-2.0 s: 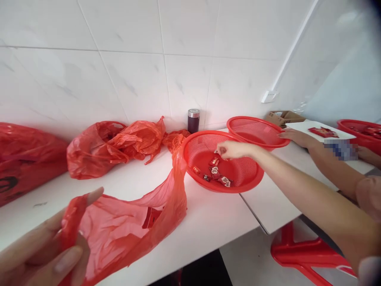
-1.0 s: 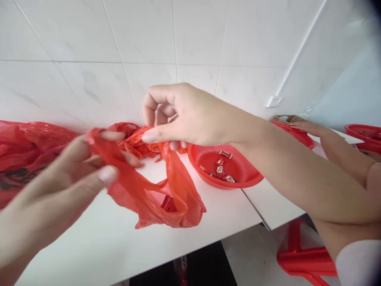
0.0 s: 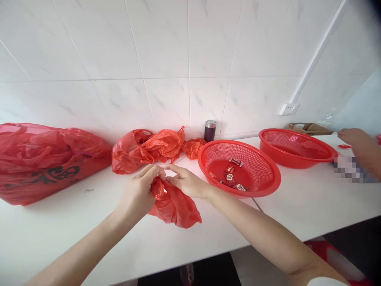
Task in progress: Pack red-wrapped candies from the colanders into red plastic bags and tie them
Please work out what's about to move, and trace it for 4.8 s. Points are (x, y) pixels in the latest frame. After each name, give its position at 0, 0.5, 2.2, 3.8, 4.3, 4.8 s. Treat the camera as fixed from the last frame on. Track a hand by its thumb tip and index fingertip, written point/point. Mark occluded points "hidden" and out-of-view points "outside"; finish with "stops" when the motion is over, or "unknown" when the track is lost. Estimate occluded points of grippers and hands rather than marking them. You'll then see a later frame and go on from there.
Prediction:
red plastic bag: (174, 205) (159, 216) (168, 210) hidden hidden (23, 200)
left hand: (154, 184)/(161, 182) (135, 205)/(139, 217) (156, 191)/(160, 187) unknown
right hand: (165, 178)/(157, 177) (193, 191)/(196, 204) (196, 185)/(194, 191) (187, 195)/(190, 194) (180, 151)/(180, 151) (182, 128)/(184, 128)

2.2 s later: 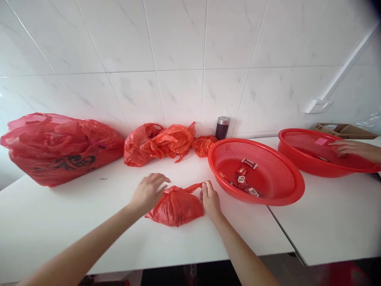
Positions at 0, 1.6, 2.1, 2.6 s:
red plastic bag: (175, 207) hidden hidden (45, 183)
right hand: (204, 184)/(202, 190) (195, 193)/(197, 193) (190, 147)/(190, 147) (194, 124)/(196, 123)

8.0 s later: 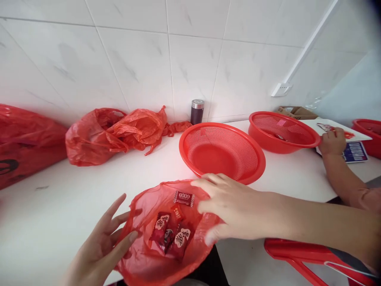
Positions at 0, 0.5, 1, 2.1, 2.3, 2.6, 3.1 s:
red plastic bag: (167, 234) hidden (125, 234) (130, 233) (131, 225) (140, 223) (153, 209)
right hand: (207, 240)/(205, 218) (234, 143)/(225, 146) unknown

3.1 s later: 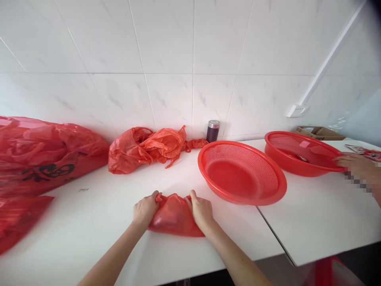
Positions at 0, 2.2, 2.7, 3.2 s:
red plastic bag: (175, 217) hidden hidden (24, 204)
red plastic bag: (196, 145) (196, 145) (195, 144) (179, 171)
right hand: (188, 198)/(190, 199) (189, 191)/(190, 191) (191, 153)/(189, 149) (183, 172)/(179, 172)

